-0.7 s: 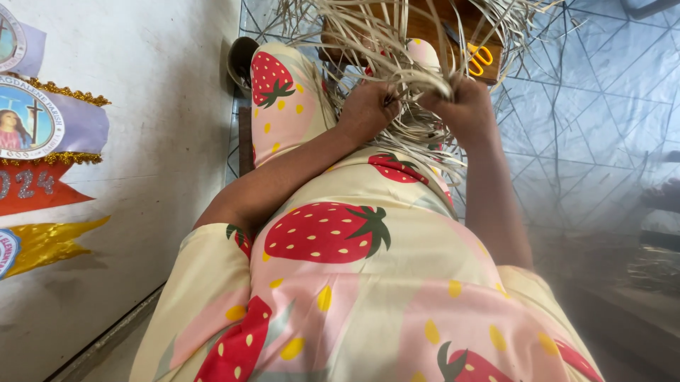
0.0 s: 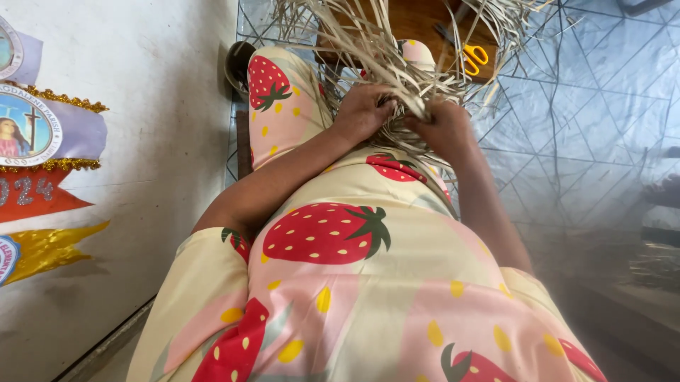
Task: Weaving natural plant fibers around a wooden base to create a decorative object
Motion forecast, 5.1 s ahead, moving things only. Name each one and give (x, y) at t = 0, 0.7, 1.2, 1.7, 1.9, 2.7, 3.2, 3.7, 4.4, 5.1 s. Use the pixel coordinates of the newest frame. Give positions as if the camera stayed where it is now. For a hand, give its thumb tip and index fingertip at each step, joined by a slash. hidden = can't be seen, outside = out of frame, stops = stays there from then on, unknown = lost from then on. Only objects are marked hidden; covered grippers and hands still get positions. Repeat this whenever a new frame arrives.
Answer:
bundle of pale plant fibers: (404, 90) (408, 90) (401, 85) (393, 80) (392, 79) (393, 81) (390, 82) (401, 91) stops
left hand: (399, 100)/(405, 96) (399, 106)/(398, 109) (393, 104)/(394, 110) (391, 104)/(383, 110) (391, 104)/(384, 112) (397, 102)/(393, 98) (394, 114)/(391, 110) (392, 95)/(390, 98) (393, 99)/(389, 106) (390, 97)/(385, 99)
right hand: (404, 125)/(426, 124) (420, 103)/(419, 102) (411, 94)/(416, 95) (399, 81)/(414, 79) (409, 86)/(409, 78) (404, 86)/(417, 83) (399, 85)/(405, 82) (403, 123)/(414, 124) (413, 111)/(425, 100) (404, 127)/(406, 119)

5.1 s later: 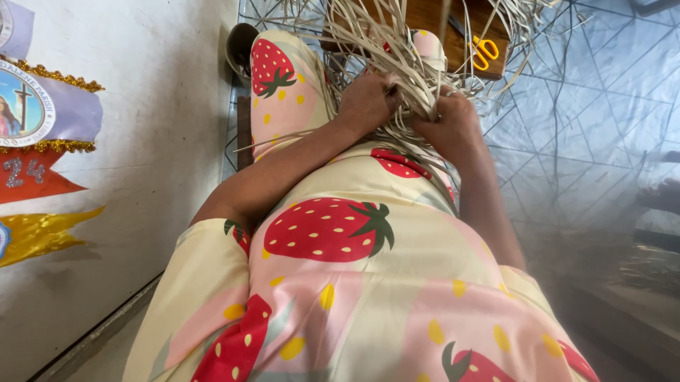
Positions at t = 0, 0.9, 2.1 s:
bundle of pale plant fibers: (412, 89) (411, 85) (415, 74)
right hand: (413, 122)/(415, 114) (421, 97)/(428, 87) (386, 126)/(406, 109)

